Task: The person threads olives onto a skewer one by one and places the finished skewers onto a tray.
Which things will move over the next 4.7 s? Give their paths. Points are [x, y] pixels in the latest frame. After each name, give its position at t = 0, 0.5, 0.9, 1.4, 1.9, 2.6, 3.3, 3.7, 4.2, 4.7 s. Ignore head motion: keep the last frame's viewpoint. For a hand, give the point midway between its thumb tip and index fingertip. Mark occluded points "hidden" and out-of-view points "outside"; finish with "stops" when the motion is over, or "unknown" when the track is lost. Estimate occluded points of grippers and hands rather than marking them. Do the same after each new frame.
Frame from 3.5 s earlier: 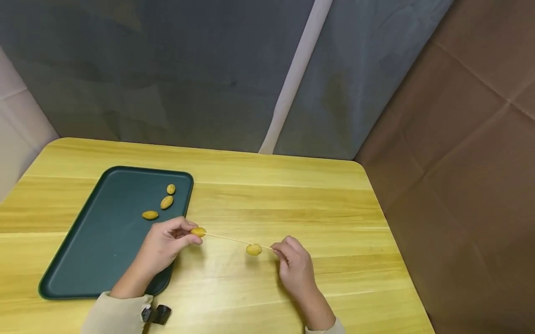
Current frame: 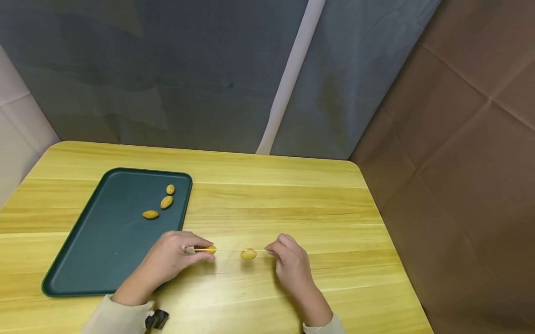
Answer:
yellow olive: [208, 250] [208, 251] [210, 251] [214, 250] [216, 251] [218, 253] [222, 254] stops
left hand: [204, 252] [204, 254] [205, 254] [208, 253] [212, 253] [212, 256] [216, 257] [219, 257] [217, 260] [207, 251]

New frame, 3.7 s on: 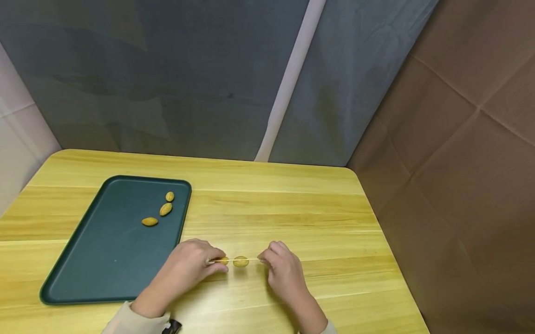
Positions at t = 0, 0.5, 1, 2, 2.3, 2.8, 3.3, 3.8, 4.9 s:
wooden skewer: [229, 260] [227, 262] [228, 260] [240, 256] [241, 255] [240, 254] [238, 254] stops
plump yellow-green olive: [241, 262] [238, 263] [239, 263] [252, 259] stops
yellow olive: [222, 261] [222, 263] [223, 262] [237, 257] stops
elongated yellow olive: [150, 222] [150, 222] [150, 222] [151, 221] [152, 228] [168, 233] [180, 239] [186, 244] [189, 248]
left hand: [217, 263] [215, 266] [206, 257] [140, 221] [143, 230] [161, 236] [173, 240] [178, 245] [181, 249]

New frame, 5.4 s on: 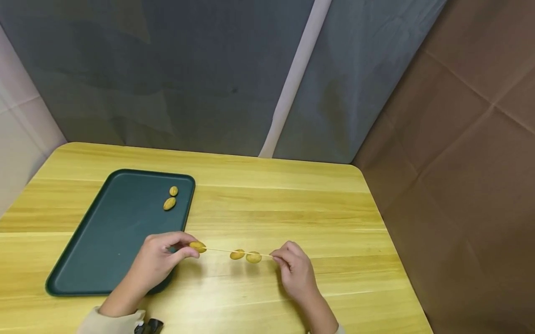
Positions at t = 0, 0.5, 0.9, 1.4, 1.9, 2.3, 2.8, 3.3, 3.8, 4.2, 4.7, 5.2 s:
wooden skewer: [238, 252] [237, 252] [236, 251] [236, 252] [235, 252] [233, 251] [232, 249] [228, 244] [228, 249] [228, 250] [224, 246] [228, 233]
plump yellow-green olive: [253, 257] [253, 258] [252, 257] [253, 256] [252, 256] [251, 255] [249, 254] [245, 249] [246, 253] [246, 254] [241, 252] [244, 241]
yellow olive: [237, 254] [236, 255] [236, 253] [236, 253] [236, 253] [233, 252] [233, 251] [228, 246] [228, 251] [228, 251] [223, 249] [227, 236]
elongated yellow olive: [197, 247] [201, 246] [200, 246] [202, 249] [204, 249] [207, 250] [208, 248] [204, 242] [203, 247] [203, 249] [205, 247] [210, 230]
left hand: [189, 249] [193, 248] [193, 246] [195, 248] [197, 249] [200, 249] [201, 246] [196, 240] [196, 247] [196, 249] [198, 244] [201, 239]
right hand: [261, 256] [259, 256] [259, 255] [261, 255] [261, 255] [259, 254] [257, 252] [255, 249] [259, 251] [259, 251] [256, 249] [256, 242]

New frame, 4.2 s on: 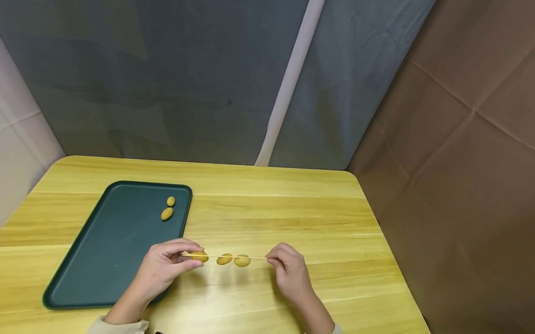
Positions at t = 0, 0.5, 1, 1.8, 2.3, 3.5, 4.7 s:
wooden skewer: [225, 257] [220, 253] [225, 240] [209, 249] [201, 255] [218, 242] [216, 249]
plump yellow-green olive: [242, 261] [238, 259] [240, 248] [227, 255] [229, 260] [248, 251] [246, 260]
yellow olive: [224, 259] [220, 257] [223, 243] [207, 252] [200, 260] [212, 246] [218, 253]
elongated yellow olive: [199, 257] [202, 255] [206, 238] [190, 247] [179, 256] [196, 240] [193, 248]
left hand: [193, 257] [195, 252] [198, 247] [220, 253] [222, 257] [209, 246] [212, 252]
right hand: [255, 258] [252, 256] [252, 249] [240, 256] [234, 260] [246, 252] [244, 257]

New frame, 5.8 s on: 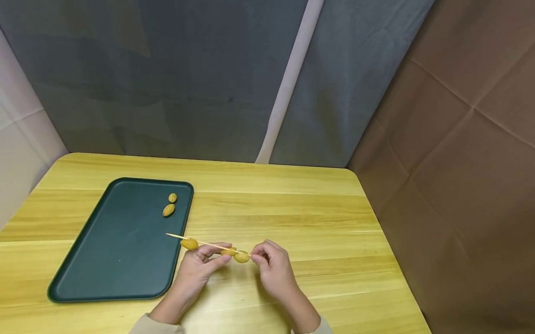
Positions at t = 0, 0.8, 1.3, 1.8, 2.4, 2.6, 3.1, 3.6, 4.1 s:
wooden skewer: [211, 245] [221, 245] [223, 244] [221, 247] [219, 250] [217, 251] [213, 254] [226, 245] [236, 238]
plump yellow-green olive: [242, 257] [250, 255] [251, 254] [250, 259] [249, 261] [247, 262] [245, 264] [253, 257] [261, 253]
yellow olive: [228, 252] [237, 250] [238, 249] [238, 255] [236, 257] [234, 259] [231, 262] [241, 253] [250, 247]
elongated yellow olive: [189, 243] [203, 244] [204, 243] [208, 246] [211, 250] [214, 252] [216, 256] [228, 246] [238, 240]
left hand: [219, 252] [194, 239] [197, 241] [202, 246] [205, 251] [208, 250] [212, 253] [197, 251] [160, 216]
right hand: [240, 255] [247, 254] [248, 253] [248, 256] [247, 257] [245, 258] [242, 260] [251, 255] [258, 251]

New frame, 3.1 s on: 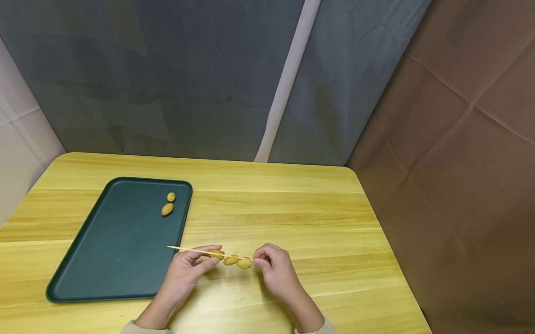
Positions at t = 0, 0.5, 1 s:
wooden skewer: [212, 253] [225, 244] [235, 237]
plump yellow-green olive: [244, 263] [252, 256] [261, 252]
yellow olive: [231, 261] [240, 252] [249, 246]
elongated yellow olive: [216, 255] [227, 245] [237, 239]
left hand: [211, 252] [197, 251] [159, 215]
right hand: [242, 259] [250, 254] [258, 250]

